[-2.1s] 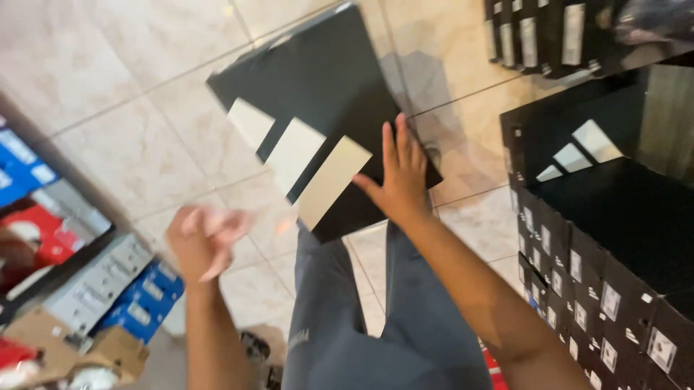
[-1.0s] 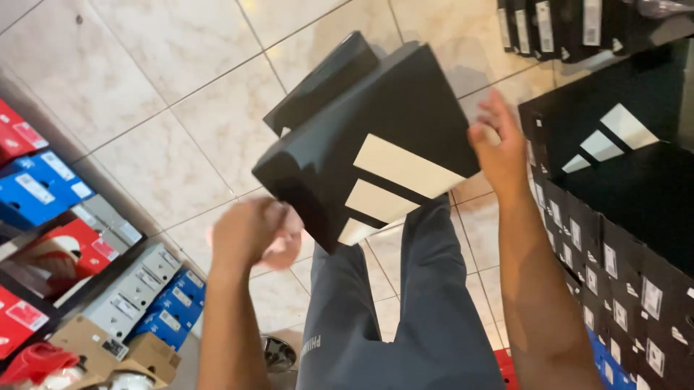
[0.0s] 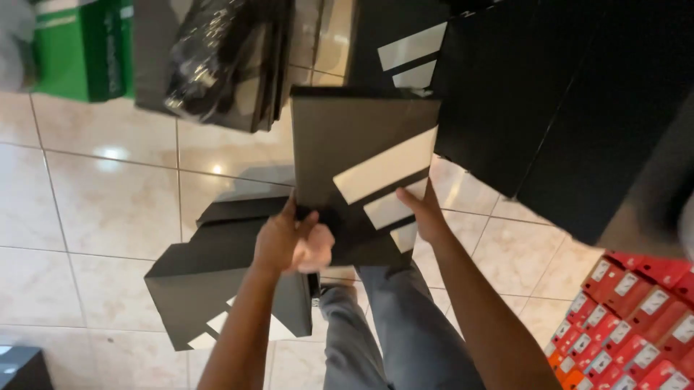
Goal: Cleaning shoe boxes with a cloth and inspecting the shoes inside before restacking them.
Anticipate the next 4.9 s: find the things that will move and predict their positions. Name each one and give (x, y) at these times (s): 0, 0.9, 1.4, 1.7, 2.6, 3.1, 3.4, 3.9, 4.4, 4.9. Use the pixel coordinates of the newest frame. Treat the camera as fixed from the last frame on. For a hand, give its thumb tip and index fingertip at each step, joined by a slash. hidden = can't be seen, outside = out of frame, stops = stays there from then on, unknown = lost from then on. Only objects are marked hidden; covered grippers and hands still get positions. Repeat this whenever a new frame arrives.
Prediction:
pink cloth: (313, 248) (362, 116) (378, 101) (324, 213) (194, 281) (158, 315) (137, 295) (157, 265) (298, 231) (293, 330)
black Adidas shoe box: (363, 177) (404, 73) (413, 64) (393, 62) stops
black Adidas shoe box: (217, 292) (217, 292) (217, 292) (217, 292) (240, 282) (221, 289) (221, 296) (226, 296) (239, 285) (236, 280)
left hand: (317, 214)/(297, 191) (363, 83)/(346, 72) (366, 80)/(351, 69) (315, 204)/(313, 186) (228, 316)/(228, 317) (225, 321)/(223, 319) (217, 325)/(218, 322) (216, 321)/(214, 324) (233, 315)/(227, 322) (234, 317)/(227, 324)
right hand: (392, 188)/(412, 158) (379, 120)/(402, 90) (396, 116)/(411, 87) (323, 244)/(325, 191) (202, 298)/(178, 289) (162, 333)/(175, 320) (149, 314)/(137, 306) (156, 267)/(143, 252) (284, 222)/(291, 222) (287, 318)/(297, 318)

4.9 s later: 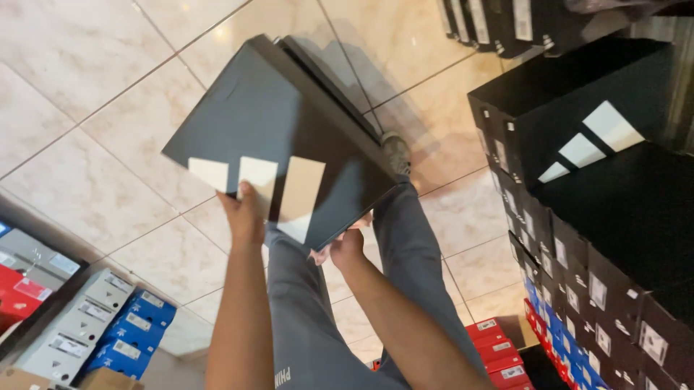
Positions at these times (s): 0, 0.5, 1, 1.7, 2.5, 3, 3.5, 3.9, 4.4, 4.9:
pink cloth: (331, 247) (287, 245) (179, 145) (280, 160) (436, 194) (398, 191) (180, 264) (165, 143) (218, 260) (235, 191)
black Adidas shoe box: (280, 146) (262, 153) (257, 152) (232, 177) (281, 149) (268, 154) (244, 159) (268, 145) (281, 152) (310, 153)
left hand: (244, 180)/(219, 178) (288, 262)/(270, 234) (184, 157)/(192, 152) (303, 175)/(308, 158) (433, 199)/(446, 180) (403, 195)/(402, 170) (166, 263)/(153, 256) (186, 112)/(165, 89) (242, 240)/(232, 235) (246, 180)/(224, 168)
right hand: (339, 233)/(337, 239) (278, 265)/(271, 249) (296, 182)/(304, 101) (372, 269)/(379, 163) (458, 195)/(443, 137) (454, 218)/(450, 161) (246, 230)/(231, 193) (328, 220)/(356, 223) (367, 114)/(385, 92) (329, 188)/(346, 185)

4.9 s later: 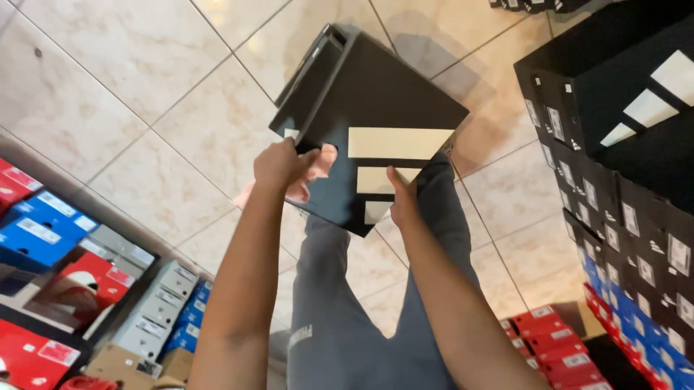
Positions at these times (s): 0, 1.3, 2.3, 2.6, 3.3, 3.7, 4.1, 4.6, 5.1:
pink cloth: (309, 173) (552, 116) (638, 94) (521, 134) (354, 126) (328, 57) (333, 35) (334, 68) (329, 91)
black Adidas shoe box: (374, 135) (671, 136) outside (516, 61) stops
black Adidas shoe box: (307, 92) (307, 92) (307, 92) (307, 92) (358, 120) stops
left hand: (320, 161)/(297, 154) (591, 97)/(559, 84) (678, 69)/(638, 47) (531, 111)/(513, 120) (340, 159)/(325, 159) (335, 153)/(323, 151) stops
right hand: (394, 168)/(406, 167) (624, 161)/(621, 169) (607, 177)/(587, 167) (522, 164)/(521, 148) (343, 148)/(325, 135) (292, 86)/(307, 85) (314, 45)/(322, 44) (328, 113)/(320, 109) (346, 119)/(339, 121)

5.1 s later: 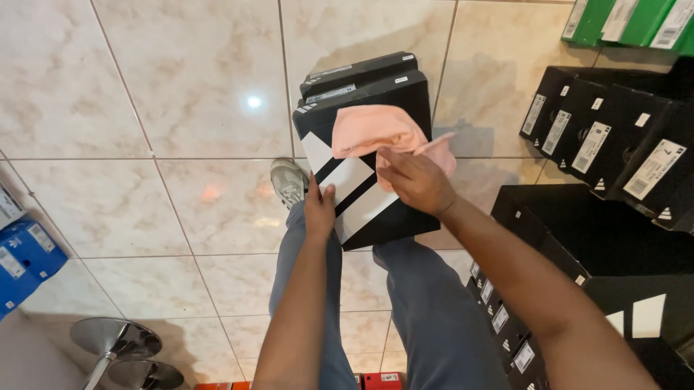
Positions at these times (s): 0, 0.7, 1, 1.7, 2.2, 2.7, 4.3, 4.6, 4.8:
pink cloth: (385, 135) (352, 176) (387, 147) (420, 90) (423, 217) (318, 274) (368, 251) (504, 151) (482, 108)
black Adidas shoe box: (367, 163) (369, 151) (364, 157) (361, 159) (356, 158) (361, 153) (368, 168) (399, 153) (397, 150)
left hand: (330, 184)/(311, 170) (326, 188)/(323, 174) (330, 189)/(316, 171) (329, 183)/(317, 165) (324, 185)/(306, 166) (323, 186)/(305, 169) (364, 238)/(369, 209) (495, 168)/(497, 133) (484, 124)/(493, 77)
right hand: (385, 176)/(376, 172) (345, 200)/(342, 173) (375, 179)/(382, 154) (422, 127)/(422, 133) (438, 213)/(430, 212) (329, 257)/(324, 257) (450, 217)/(456, 183) (511, 277)/(554, 218) (531, 248)/(552, 196)

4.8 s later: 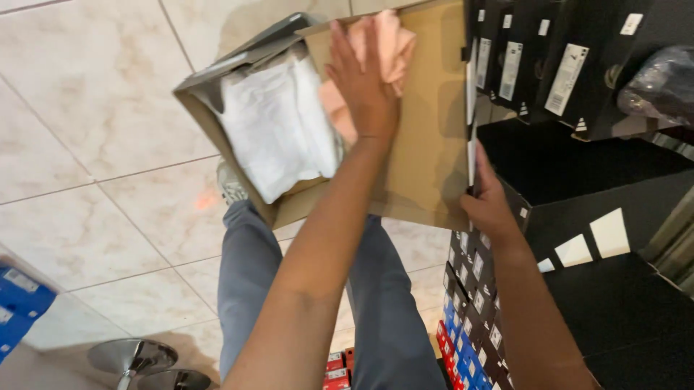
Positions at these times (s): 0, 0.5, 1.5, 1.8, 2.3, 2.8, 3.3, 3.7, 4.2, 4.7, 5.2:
pink cloth: (374, 65) (339, 105) (395, 166) (110, 218) (193, 133) (229, 158) (254, 170) (384, 306) (565, 245) (590, 246) (603, 252)
black Adidas shoe box: (309, 128) (298, 130) (300, 133) (279, 141) (299, 122) (314, 131) (308, 143) (364, 219) (488, 191) (504, 193) (510, 212)
left hand: (387, 81)/(369, 30) (351, 126)/(329, 95) (383, 203)/(404, 162) (76, 195)/(102, 190) (217, 110)/(190, 85) (244, 148)/(229, 100) (284, 145)/(273, 122) (444, 272)/(410, 233) (607, 242)/(581, 216) (628, 240)/(608, 215) (652, 228)/(631, 209)
right hand: (461, 199)/(473, 142) (462, 197)/(472, 145) (425, 218)/(453, 176) (281, 263)/(298, 215) (283, 218)/(282, 179) (371, 173)/(371, 184) (334, 189)/(346, 186) (476, 315)/(464, 288) (575, 292)/(604, 307) (587, 278)/(610, 277) (562, 274)/(601, 277)

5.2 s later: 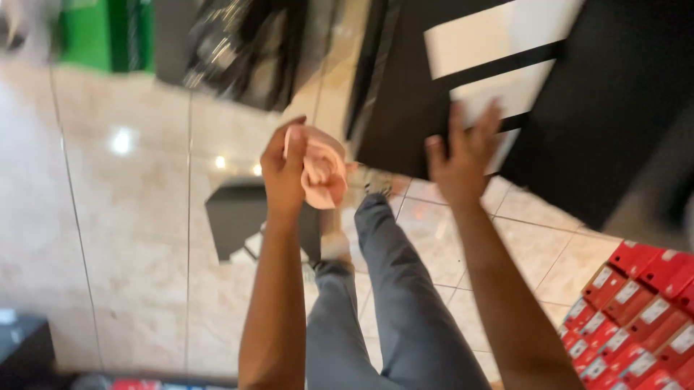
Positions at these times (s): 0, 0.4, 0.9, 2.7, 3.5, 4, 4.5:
pink cloth: (321, 166) (253, 311) (240, 259) (266, 184) (369, 247) (282, 256) (317, 250)
black Adidas shoe box: (455, 81) (456, 42) stops
black Adidas shoe box: (249, 220) (249, 220) (249, 220) (273, 213) (259, 222) (271, 218) (281, 210)
left hand: (299, 131)/(302, 121) (221, 297)/(239, 286) (280, 271)/(280, 272) (273, 241)/(264, 254) (266, 257)/(248, 264) (274, 263)/(278, 256) (288, 250)/(292, 240)
right hand: (430, 141)/(454, 105) (307, 275)/(307, 239) (251, 269)/(234, 247) (262, 188)/(267, 185) (369, 240)/(366, 234) (262, 229)/(243, 194) (270, 233)/(243, 201)

